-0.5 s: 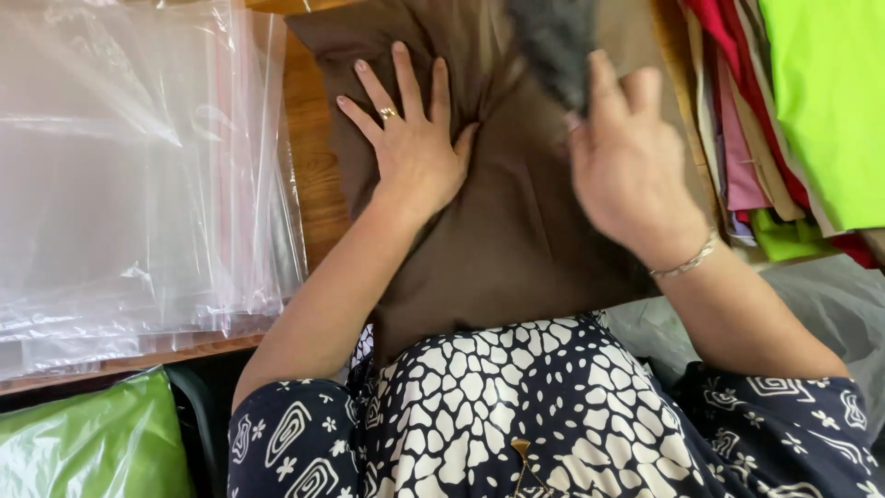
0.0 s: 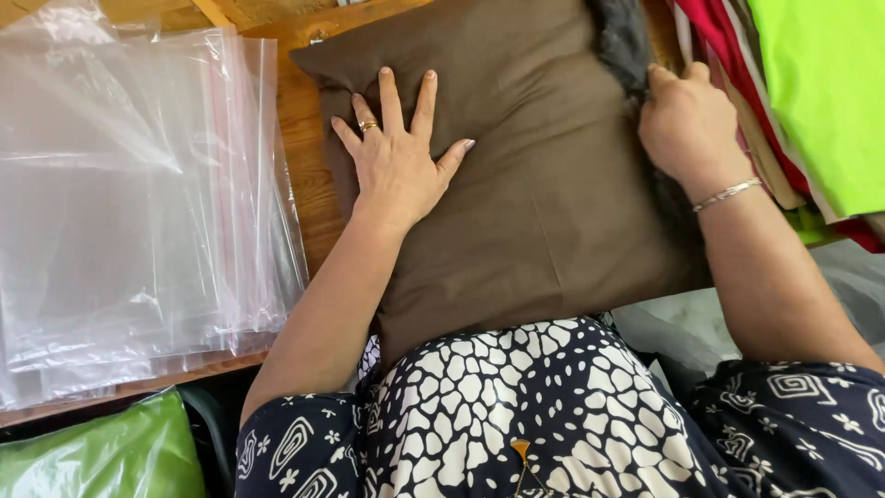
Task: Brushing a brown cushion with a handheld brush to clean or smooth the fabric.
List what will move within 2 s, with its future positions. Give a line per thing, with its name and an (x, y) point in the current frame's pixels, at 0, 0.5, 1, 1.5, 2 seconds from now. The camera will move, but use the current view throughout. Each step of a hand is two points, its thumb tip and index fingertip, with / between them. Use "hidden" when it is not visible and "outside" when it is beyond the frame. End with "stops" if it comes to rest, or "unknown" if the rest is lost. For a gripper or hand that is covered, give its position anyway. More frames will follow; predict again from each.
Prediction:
brown cushion: (505, 159) (457, 176) (449, 170) stops
dark feather brush: (636, 76) (570, 82) (631, 62) (516, 114) (648, 66)
left hand: (465, 140)/(427, 76) (429, 134)/(415, 76) (482, 168)/(457, 108) (481, 172)/(452, 118) (461, 164)/(414, 101)
right hand: (653, 102)/(653, 77) (577, 126)/(587, 63) (650, 95)/(648, 48) (564, 154)/(542, 110) (576, 109)/(624, 64)

